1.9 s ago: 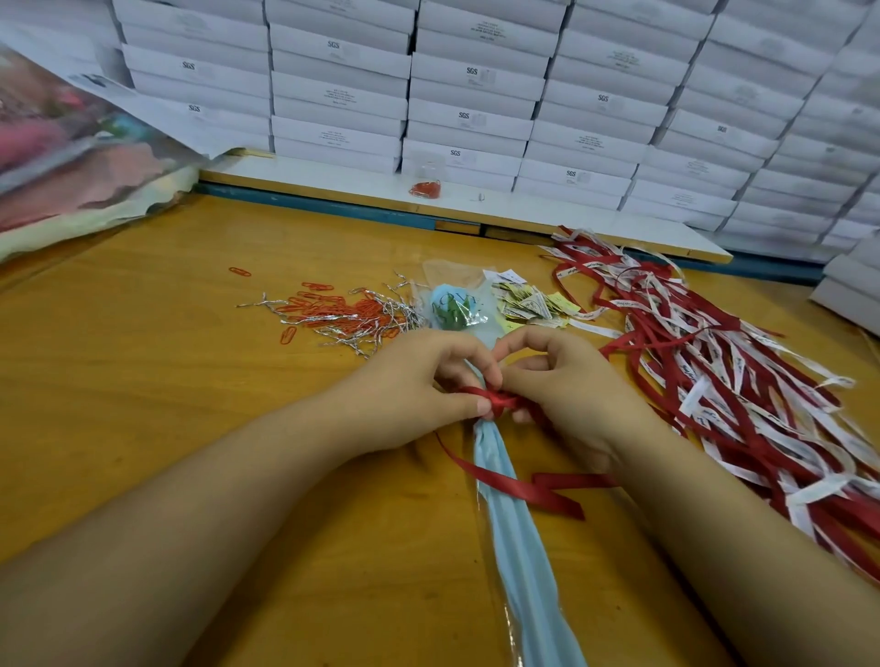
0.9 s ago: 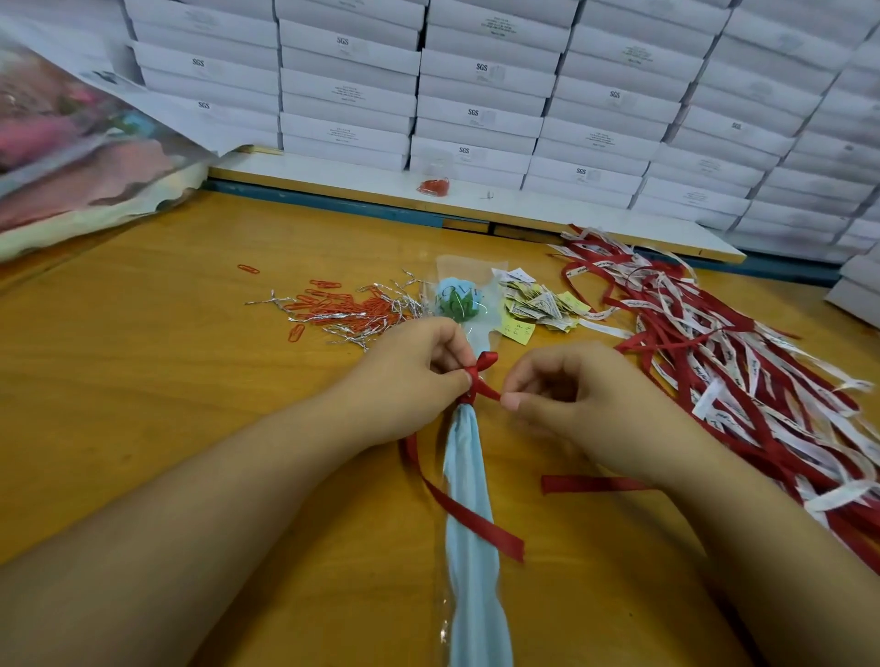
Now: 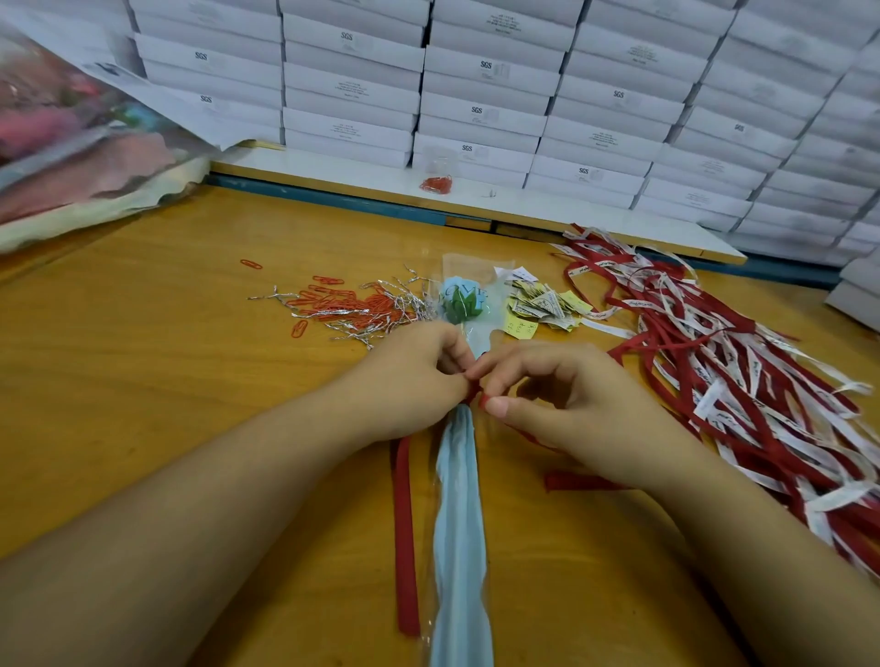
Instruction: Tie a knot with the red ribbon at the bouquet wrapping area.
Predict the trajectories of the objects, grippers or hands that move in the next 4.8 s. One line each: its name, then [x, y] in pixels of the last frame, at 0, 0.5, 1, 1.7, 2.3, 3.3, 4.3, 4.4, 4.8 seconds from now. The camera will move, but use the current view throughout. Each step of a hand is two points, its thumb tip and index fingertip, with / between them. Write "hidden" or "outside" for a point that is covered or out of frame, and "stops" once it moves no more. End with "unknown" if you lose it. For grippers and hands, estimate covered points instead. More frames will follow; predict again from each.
blue wrapped rose bouquet: [459, 437] [466, 439] [469, 440] [476, 436] [494, 427] [474, 435] [462, 435] [460, 436] [459, 427]
red ribbon: [474, 391] [478, 382] [491, 384] [489, 386] [493, 375] [492, 391] [487, 389] [485, 392] [460, 384]
left hand: [474, 376]/[484, 374] [475, 379]/[483, 381] [488, 384]/[499, 385] [479, 381]/[492, 386] [457, 357]/[461, 378] [504, 367]/[513, 357] [486, 377]/[480, 383] [482, 379]/[478, 386] [428, 346]/[439, 357]
right hand: [483, 401]/[478, 407] [480, 396]/[489, 373] [476, 399]/[476, 373] [479, 392]/[482, 385] [513, 353]/[511, 374] [486, 401]/[499, 363] [500, 370]/[500, 387] [499, 372]/[501, 392] [499, 367]/[499, 384]

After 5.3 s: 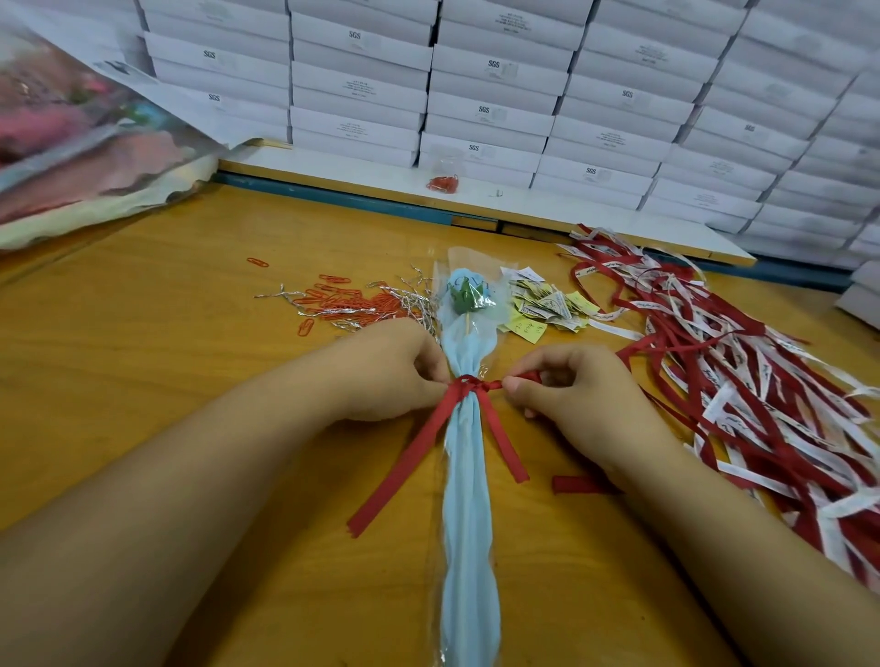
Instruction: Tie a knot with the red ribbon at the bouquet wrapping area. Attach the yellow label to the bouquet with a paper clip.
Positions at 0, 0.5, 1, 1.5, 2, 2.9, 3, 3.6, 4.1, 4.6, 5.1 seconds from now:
blue wrapped rose bouquet: [465, 429] [465, 429] [465, 429] [473, 429] [477, 473] [523, 488] [523, 487] [517, 486] [528, 503] [541, 507] [549, 506]
red ribbon: [469, 384] [467, 382] [464, 377] [461, 384] [461, 441] [555, 549] [557, 551] [551, 551] [558, 579] [567, 587] [571, 584]
yellow label: hidden hidden hidden hidden hidden hidden hidden [548, 264] [499, 275] [448, 274] [444, 297]
left hand: [448, 384]/[445, 402] [420, 357]/[405, 369] [455, 326]/[429, 337] [486, 325]/[459, 363] [400, 242]/[425, 263] [409, 304]/[429, 306] [411, 311]/[428, 308] [393, 327]/[416, 305] [414, 324]/[433, 306] [435, 313]/[451, 306] [438, 300]/[458, 294]
right hand: [503, 375]/[501, 381] [505, 381]/[503, 392] [480, 356]/[480, 398] [465, 389]/[474, 397] [472, 462]/[479, 452] [550, 289]/[561, 295] [561, 295]/[564, 301] [558, 254]/[549, 257] [500, 272]/[506, 254] [460, 288]/[445, 271] [464, 302]/[431, 278]

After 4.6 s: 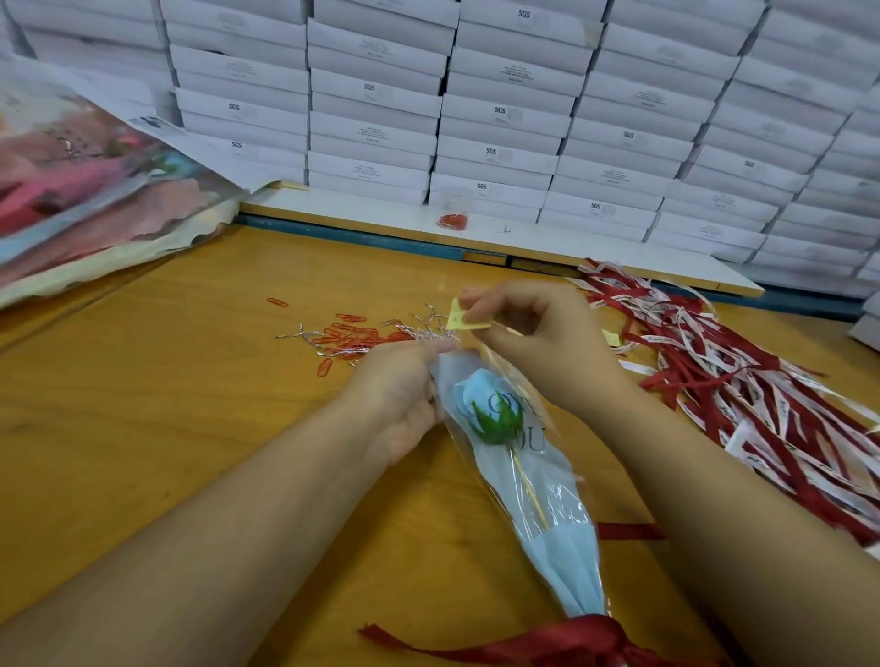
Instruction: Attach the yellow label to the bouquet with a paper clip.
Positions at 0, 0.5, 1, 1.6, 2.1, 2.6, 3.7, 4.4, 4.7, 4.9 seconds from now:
blue wrapped rose bouquet: [561, 553] [570, 553] [581, 567] [581, 574] [577, 575] [576, 577] [577, 571] [588, 583] [591, 589] [597, 597]
red ribbon: [591, 640] [596, 637] [609, 655] [606, 665] [606, 664] outside [602, 662] outside outside outside
yellow label: [462, 319] [458, 340] [458, 328] [467, 345] [470, 345] [469, 353] [466, 341] [468, 360] [472, 368] [478, 371]
left hand: [450, 355]/[464, 347] [452, 342]/[471, 336] [441, 309]/[477, 333] [456, 347]/[474, 343] [460, 342]/[476, 341] [461, 340]/[472, 340] [444, 336]/[468, 338] [463, 364]/[462, 332] [469, 371]/[471, 342] [477, 373]/[475, 344]
right hand: [474, 332]/[460, 317] [477, 345]/[446, 323] [484, 325]/[464, 321] [468, 322]/[469, 323] [468, 336]/[464, 320] [482, 343]/[463, 329] [466, 339]/[464, 369] [479, 334]/[482, 340] [472, 340]/[482, 350] [471, 343]/[489, 351]

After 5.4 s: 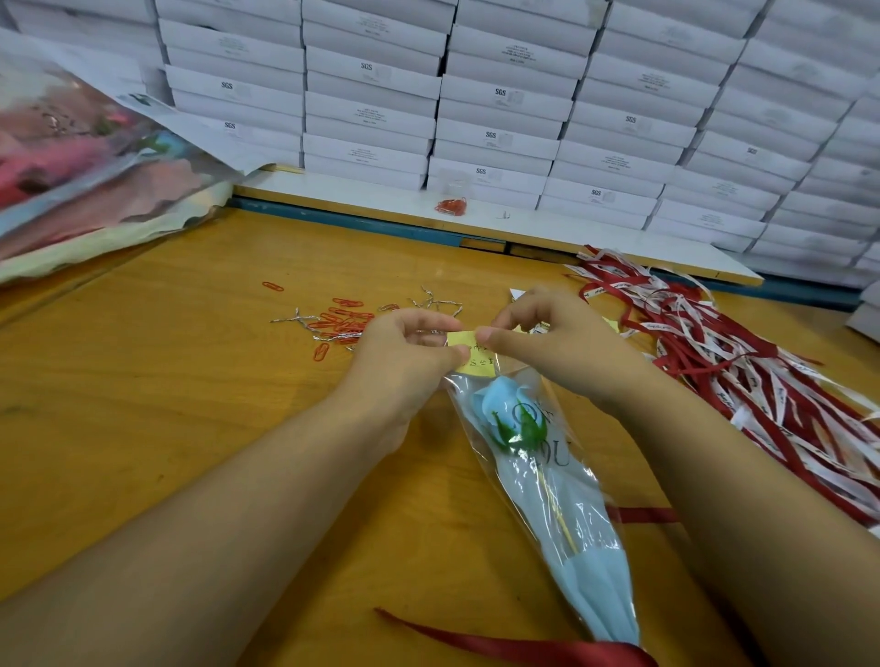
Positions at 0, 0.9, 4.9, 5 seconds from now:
blue wrapped rose bouquet: [588, 571] [609, 594] hidden [600, 591]
red ribbon: [605, 655] outside hidden [544, 651]
yellow label: [472, 353] [493, 350] hidden [480, 373]
red paper clip: hidden hidden [376, 291] [406, 269]
left hand: [469, 354]/[466, 327] [476, 317]/[464, 350] unknown
right hand: [469, 328]/[483, 352] [482, 319]/[487, 340] [383, 278]/[370, 277] [408, 261]/[409, 261]

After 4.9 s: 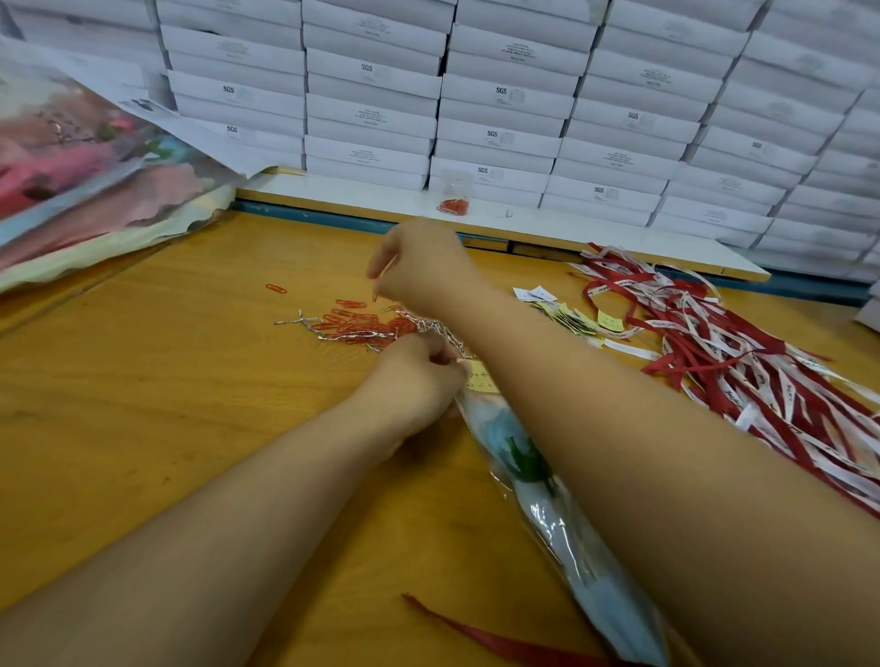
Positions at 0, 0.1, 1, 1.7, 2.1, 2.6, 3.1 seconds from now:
red ribbon: hidden [548, 653] [629, 665] outside outside outside [636, 660]
red paper clip: [375, 293] [405, 270] [477, 320] [478, 335] [478, 335] [481, 331] [473, 349]
right hand: [383, 280]/[370, 279] [408, 263]/[408, 263] [478, 318]/[469, 318] [475, 318]/[469, 325] [476, 315]/[469, 324] [480, 312]/[474, 321] [467, 332]/[462, 337]

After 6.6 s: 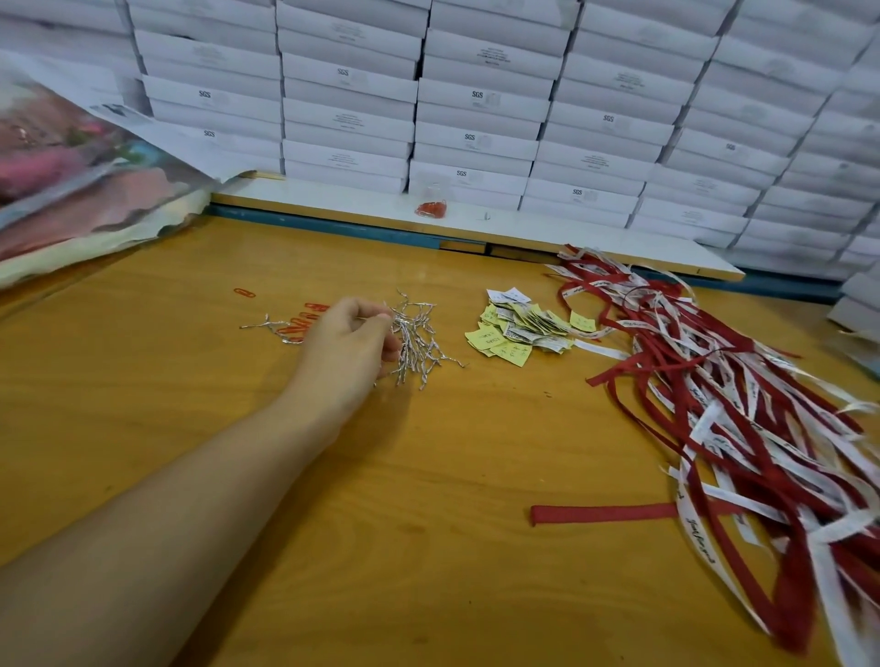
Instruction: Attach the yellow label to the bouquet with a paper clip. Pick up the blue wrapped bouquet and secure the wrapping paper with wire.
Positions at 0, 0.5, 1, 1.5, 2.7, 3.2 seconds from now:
left hand: [381, 314]/[396, 311] [392, 296]/[399, 288] unknown

